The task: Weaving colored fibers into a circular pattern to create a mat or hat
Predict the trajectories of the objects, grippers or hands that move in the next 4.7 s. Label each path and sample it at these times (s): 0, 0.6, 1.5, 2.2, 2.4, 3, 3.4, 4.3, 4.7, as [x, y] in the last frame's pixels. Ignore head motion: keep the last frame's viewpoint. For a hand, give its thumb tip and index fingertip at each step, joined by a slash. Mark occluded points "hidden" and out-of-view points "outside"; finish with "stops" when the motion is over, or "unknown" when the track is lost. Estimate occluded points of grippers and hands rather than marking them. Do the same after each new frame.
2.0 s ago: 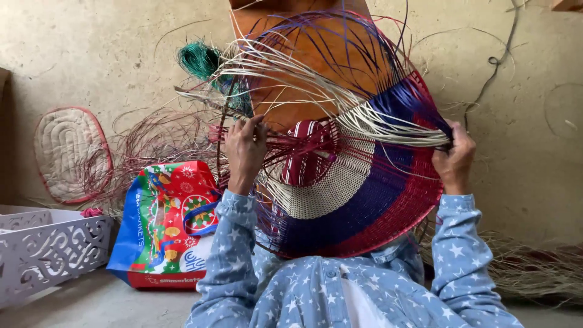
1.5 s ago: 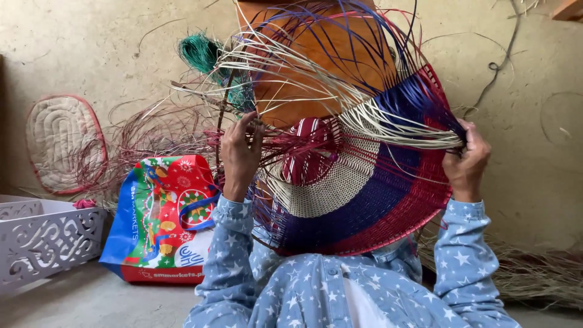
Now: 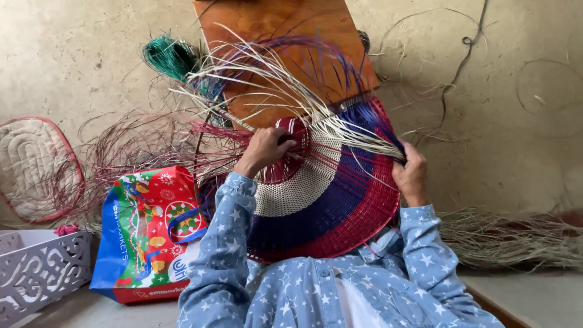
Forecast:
red fiber strand: hidden hidden [386, 127] [390, 104] [437, 65] [436, 105] [461, 62] hidden hidden
left hand: [293, 146]/[291, 140] [385, 163]/[383, 123] [377, 130]/[376, 115] [376, 131]/[380, 117] [369, 131]/[382, 116] [363, 140]/[386, 131] [361, 146]/[374, 142] [360, 154]/[369, 154] [365, 155]/[373, 154]
right hand: [395, 155]/[393, 141] [392, 225]/[401, 205] [385, 129]/[383, 118] [394, 98]/[396, 97] [485, 21]/[488, 26] [440, 95]/[414, 93] [485, 103]/[516, 95] [383, 129]/[384, 127] [389, 127]/[391, 128]

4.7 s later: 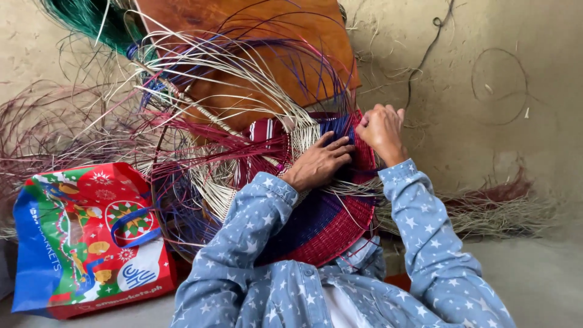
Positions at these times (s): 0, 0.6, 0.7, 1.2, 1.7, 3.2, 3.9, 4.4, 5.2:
left hand: [340, 162]/[348, 160] [336, 168]/[347, 165] [335, 168]/[347, 165] [335, 170]/[346, 164] [335, 169]/[347, 164] [339, 169]/[355, 158] [361, 113]/[354, 110] [359, 108]/[357, 108] [357, 102]/[356, 104]
right hand: [362, 126]/[364, 126] [363, 126]/[365, 128] [362, 125]/[365, 126] [361, 140]/[368, 133] [358, 142]/[363, 135] [370, 132]/[369, 134] [377, 132]/[375, 137] [379, 130]/[379, 141] [373, 125]/[375, 139]

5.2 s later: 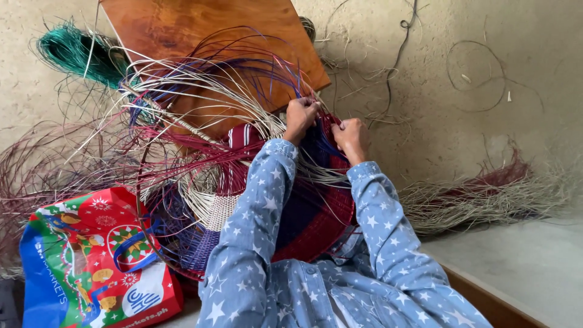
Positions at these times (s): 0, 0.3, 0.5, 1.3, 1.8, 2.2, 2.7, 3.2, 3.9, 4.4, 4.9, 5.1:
left hand: [318, 106]/[318, 107] [318, 106]/[318, 108] [318, 106]/[318, 108] [316, 103]/[316, 105] [314, 102]/[315, 103] [313, 101]/[315, 103] [309, 96]/[310, 99] [320, 116]/[316, 115] [320, 118]/[320, 113] [308, 110]/[306, 101] [236, 148]/[229, 148] [239, 147]/[233, 146]
right hand: [336, 126]/[340, 139] [336, 126]/[340, 140] [337, 129]/[339, 140] [334, 124]/[340, 138] [331, 121]/[336, 131] [332, 122]/[336, 126] [329, 118]/[335, 125] [337, 130]/[340, 129] [327, 94]/[324, 95] [340, 84]/[337, 75] [328, 136]/[326, 126] [331, 127]/[328, 115]

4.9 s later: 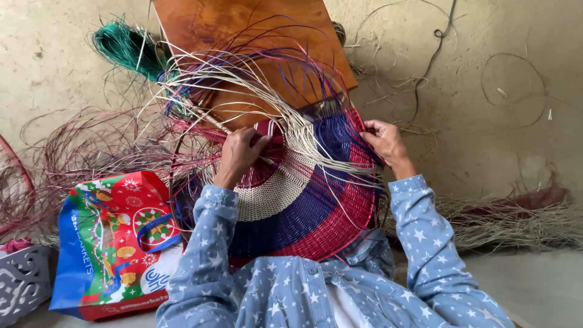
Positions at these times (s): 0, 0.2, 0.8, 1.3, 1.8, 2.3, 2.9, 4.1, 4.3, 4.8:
round woven mat with red, blue and cream bands: [284, 182] [287, 182] [296, 162] [290, 165] [280, 179] [273, 184] [270, 187] stops
red fiber strand: hidden hidden hidden hidden hidden hidden hidden [365, 101] [379, 103] [352, 118]
left hand: [268, 138]/[261, 138] [271, 138]/[265, 137] [276, 130]/[272, 128] [265, 136]/[262, 136] [276, 135]/[269, 135] [363, 170]/[367, 138] [359, 184]/[365, 149] [366, 189]/[365, 152] stops
right hand: [359, 136]/[357, 125] [363, 126]/[361, 114] [363, 72]/[363, 70] [349, 73]/[348, 77] [354, 161]/[355, 157] [365, 185]/[367, 194] [384, 193]/[378, 175] [362, 121]/[364, 121] [366, 122]/[366, 123] [353, 124]/[353, 116]

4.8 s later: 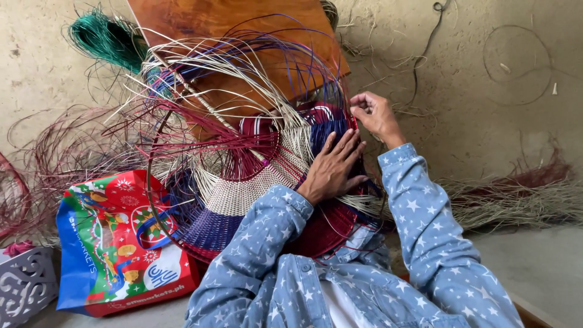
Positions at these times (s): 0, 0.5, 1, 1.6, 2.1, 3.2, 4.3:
round woven mat with red, blue and cream bands: [266, 180] [266, 181] [267, 180] [266, 177] [278, 176] [289, 169] [274, 179]
red fiber strand: [351, 105] [357, 105] [365, 94] [372, 88] [381, 86] [369, 106] hidden
left hand: [367, 179]/[366, 142] [371, 170]/[365, 131] [368, 170]/[365, 137] [369, 163]/[366, 135] [357, 110]/[354, 106] [355, 101]/[356, 99] [342, 110]/[344, 107]
right hand: [352, 111]/[352, 103] [357, 114]/[356, 109] [359, 109]/[359, 108] [362, 108]/[361, 105] [363, 108]/[362, 104] [376, 100]/[372, 105] unknown

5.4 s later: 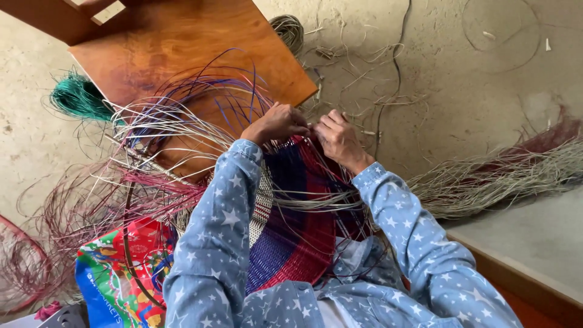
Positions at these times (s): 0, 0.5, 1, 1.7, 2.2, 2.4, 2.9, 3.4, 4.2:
red fiber strand: [312, 129] hidden hidden hidden [310, 132] [320, 110] [383, 105] [349, 115] [305, 126]
left hand: [309, 133]/[306, 132] [311, 136]/[306, 134] [321, 137]/[309, 128] [304, 142]/[301, 139] [309, 130]/[307, 131] [310, 132]/[309, 128] [314, 133]/[304, 131] [303, 124]/[300, 119] [300, 127]/[295, 129]
right hand: [316, 126]/[317, 131] [413, 91]/[414, 87] [309, 152]/[306, 144] [313, 149]/[310, 146] [309, 141]/[309, 133] [333, 108]/[328, 110] [363, 106]/[360, 102] [308, 146]/[308, 143] [309, 123]/[308, 125]

